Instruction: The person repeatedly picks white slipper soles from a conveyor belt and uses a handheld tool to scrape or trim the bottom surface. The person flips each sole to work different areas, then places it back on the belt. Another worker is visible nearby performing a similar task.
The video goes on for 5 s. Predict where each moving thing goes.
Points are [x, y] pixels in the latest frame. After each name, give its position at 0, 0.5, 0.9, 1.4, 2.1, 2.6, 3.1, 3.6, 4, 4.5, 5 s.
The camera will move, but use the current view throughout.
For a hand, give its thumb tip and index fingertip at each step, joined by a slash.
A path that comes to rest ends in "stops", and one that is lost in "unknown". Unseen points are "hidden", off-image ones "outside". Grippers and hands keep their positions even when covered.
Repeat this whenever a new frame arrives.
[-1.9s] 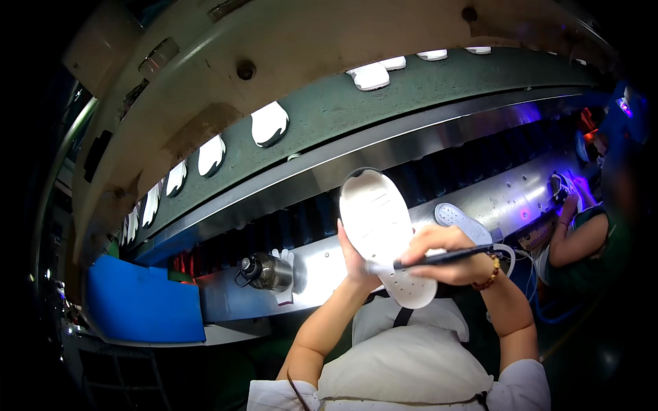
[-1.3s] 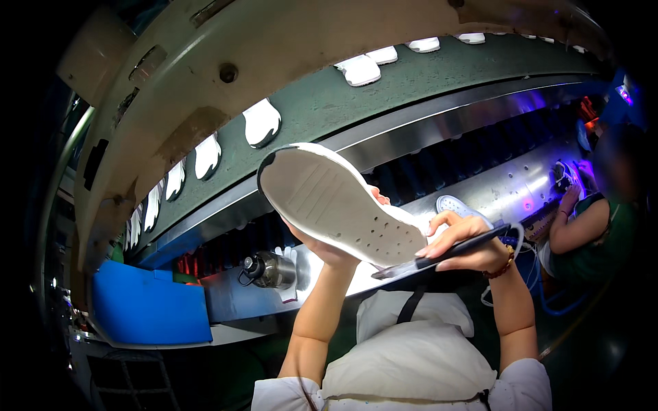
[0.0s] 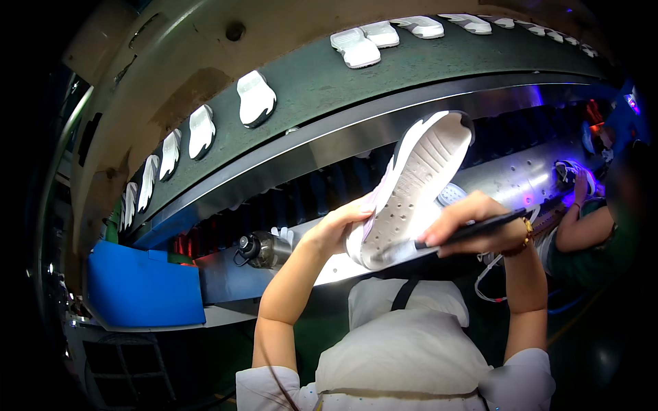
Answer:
white shoe sole with black toe: [411, 188] [402, 221] [390, 208] [385, 210] [360, 195] [372, 156] [391, 140] [432, 193] [423, 213] [408, 208] [415, 191]
black-handled brush with hose: [458, 234] [467, 251] [466, 222] [449, 221] [454, 249] [449, 227] [448, 229] [463, 224] [467, 228] [476, 201] [434, 200]
left hand: [374, 207]/[397, 192] [363, 207]/[386, 215] [334, 197]/[363, 203] [341, 184]/[393, 169] [308, 180]/[364, 151] [313, 183]/[372, 151] [347, 185]/[378, 164] [405, 189]/[419, 188] [407, 204]/[412, 206] [389, 197]/[394, 198] [406, 192]/[411, 186]
right hand: [441, 258]/[431, 249] [454, 258]/[445, 250] [452, 238]/[447, 226] [437, 230]/[436, 217] [438, 255]/[434, 239] [447, 236]/[444, 220] [437, 247]/[430, 235] [452, 247]/[443, 238] [463, 239]/[454, 232] [469, 215]/[462, 206] [422, 195]/[424, 204]

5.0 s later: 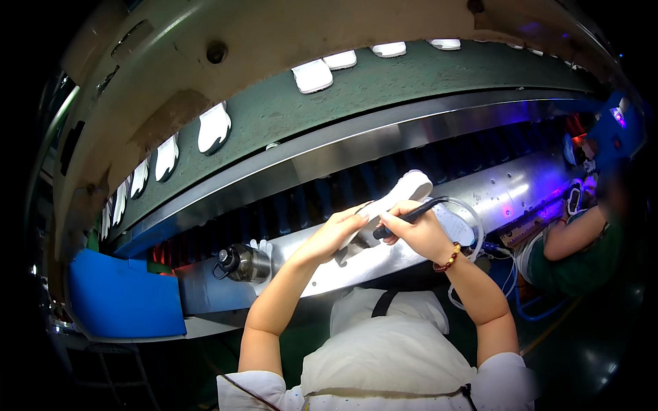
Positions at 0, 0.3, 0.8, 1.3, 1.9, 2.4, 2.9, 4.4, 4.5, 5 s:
white shoe sole with black toe: [378, 213] [375, 218] [373, 219] [367, 224] [259, 119] [327, 96] hidden [272, 102] stops
white shoe sole with black toe: [313, 76] [313, 76] [313, 76] [313, 76] [313, 76] hidden hidden [398, 239] [399, 241] [382, 245]
black-handled brush with hose: [396, 224] [391, 221] [400, 213] [404, 239] [445, 238] [456, 245] [453, 235] [425, 200] [410, 208] [418, 214]
left hand: [367, 215]/[375, 207] [365, 217]/[373, 212] [358, 219]/[366, 216] [346, 221]/[357, 224] [231, 106]/[254, 101] [289, 59]/[309, 67] [325, 65]/[308, 60] [353, 227]/[399, 217] [355, 226]/[394, 217] [337, 228]/[386, 221]
right hand: [383, 219]/[385, 228] [382, 207]/[382, 220] [399, 196]/[394, 210] [389, 233]/[386, 230] [461, 230]/[452, 232] [470, 238]/[462, 240] [464, 228]/[456, 229] [416, 201]/[414, 193] [400, 210]/[399, 202] [403, 231]/[401, 217]

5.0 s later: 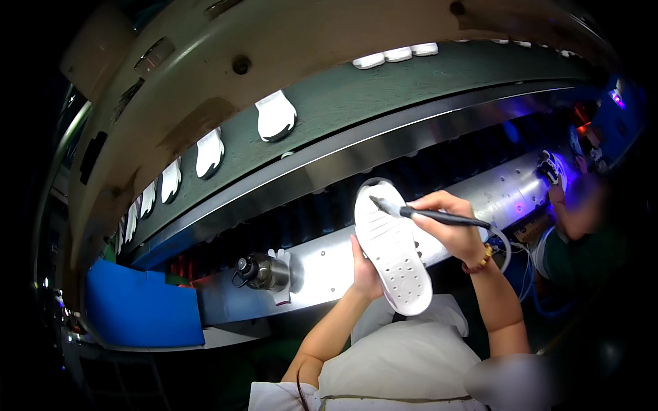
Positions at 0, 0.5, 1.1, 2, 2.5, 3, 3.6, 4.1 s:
white shoe sole with black toe: [392, 247] [374, 229] [335, 204] [396, 195] [402, 233] [387, 231] [381, 225] [356, 209]
black-handled brush with hose: [427, 215] [427, 267] [439, 249] [430, 235] [442, 267] [446, 243] [418, 248] [422, 278]
left hand: [348, 234]/[396, 224] [329, 225]/[377, 206] [283, 218]/[347, 176] [351, 225]/[382, 207] [372, 230]/[396, 226] [342, 230]/[366, 230] [340, 209]/[388, 196] [315, 206]/[362, 182]
right hand: [413, 232]/[410, 219] [420, 272]/[414, 260] [431, 262]/[426, 249] [427, 259]/[418, 249] [436, 276]/[424, 270] [443, 263]/[434, 253] [412, 251]/[410, 242] [412, 280]/[405, 268]

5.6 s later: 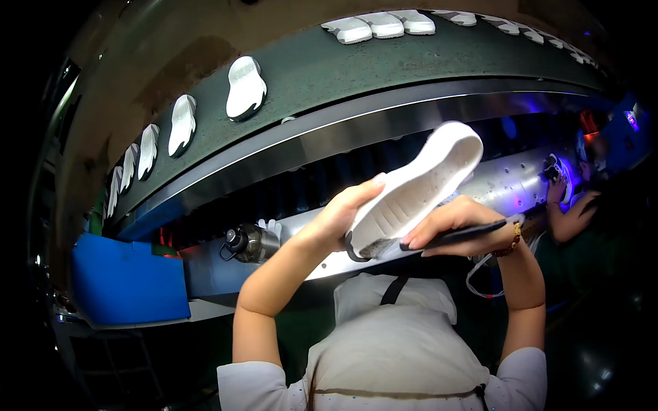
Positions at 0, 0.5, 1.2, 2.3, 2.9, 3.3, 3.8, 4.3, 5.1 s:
white shoe sole with black toe: [416, 192] [411, 221] [405, 185] [540, 273] hidden hidden hidden [256, 131] [256, 131]
white shoe sole with black toe: [347, 30] [347, 30] hidden hidden hidden hidden [375, 128] [367, 225] [355, 237]
black-handled brush with hose: [440, 239] [462, 228] [452, 237] [497, 243] [507, 240] [493, 231] [486, 218] [417, 203] [393, 225]
left hand: [377, 178]/[403, 189] [397, 205]/[401, 222] [358, 183]/[382, 183] [554, 230]/[557, 203] [586, 238]/[591, 216] [534, 179]/[536, 157] [343, 180]/[355, 157] [337, 215]/[383, 199] [325, 217]/[373, 209]
right hand: [434, 257]/[424, 247] [457, 247]/[445, 239] [449, 237]/[446, 225] [495, 236]/[492, 231] [501, 229]/[496, 225] [484, 224]/[481, 217] [478, 218]/[476, 209] [418, 205]/[412, 194] [383, 234]/[380, 224]

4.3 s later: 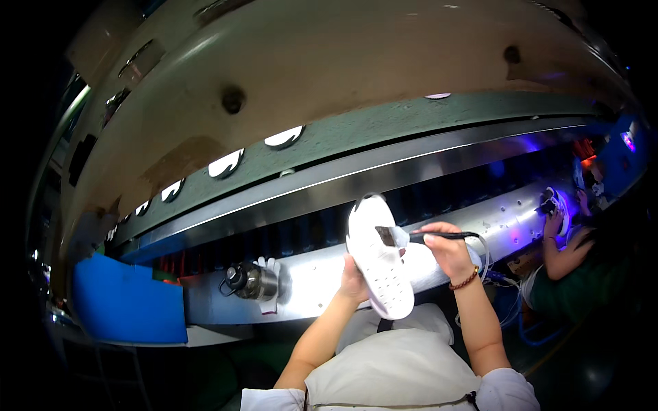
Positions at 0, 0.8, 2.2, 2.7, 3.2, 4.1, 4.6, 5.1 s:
white shoe sole with black toe: [378, 257] [365, 270] [321, 224] [378, 223] [397, 259] [366, 250] [365, 256] [352, 236]
black-handled brush with hose: [427, 236] [408, 256] [394, 280] [427, 287] [438, 285] [424, 269] [430, 278] [434, 295]
left hand: [341, 249]/[390, 235] [326, 252]/[379, 244] [292, 257]/[346, 219] [341, 243]/[370, 231] [367, 260]/[385, 252] [320, 234]/[368, 219] [318, 237]/[373, 218] [297, 228]/[355, 198]
right hand: [428, 239]/[422, 228] [397, 266]/[392, 255] [391, 291]/[385, 280] [415, 297]/[405, 290] [433, 297]/[419, 291] [420, 274]/[416, 263] [415, 294]/[411, 287] [426, 300]/[421, 290]

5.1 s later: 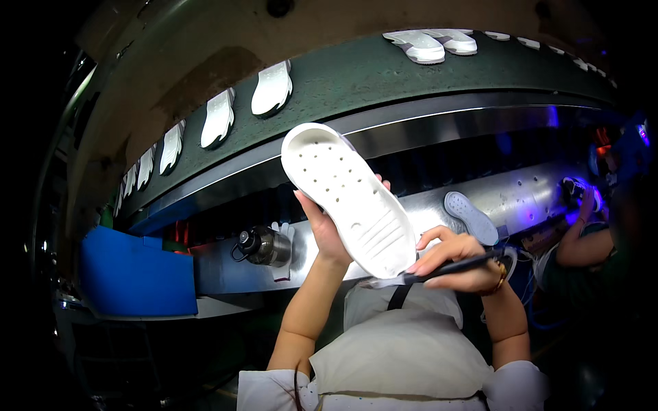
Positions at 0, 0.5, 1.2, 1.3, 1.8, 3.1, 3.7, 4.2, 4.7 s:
white shoe sole with black toe: [350, 200] [368, 170] [434, 181] [447, 190] [442, 224] [437, 205] [374, 77] stops
white shoe sole with black toe: [416, 46] [416, 46] [416, 46] [416, 46] [416, 46] hidden hidden [432, 106] [416, 223]
black-handled brush with hose: [437, 270] [427, 279] [459, 237] [453, 255] [465, 239] [463, 249] [503, 236] [505, 239] [502, 226]
left hand: [294, 191]/[356, 159] [318, 200]/[379, 169] [377, 214]/[405, 188] [392, 210]/[414, 188] [420, 213]/[424, 220] [399, 205]/[422, 206] [411, 71]/[414, 71] [417, 123]/[408, 120] [362, 204]/[424, 207]
right hand: [429, 275]/[423, 263] [421, 285]/[419, 269] [448, 258]/[440, 247] [444, 270]/[436, 261] [460, 259]/[450, 254] [458, 238]/[457, 231] [501, 239]/[502, 229] [502, 244]/[505, 234] [507, 232]/[505, 218]

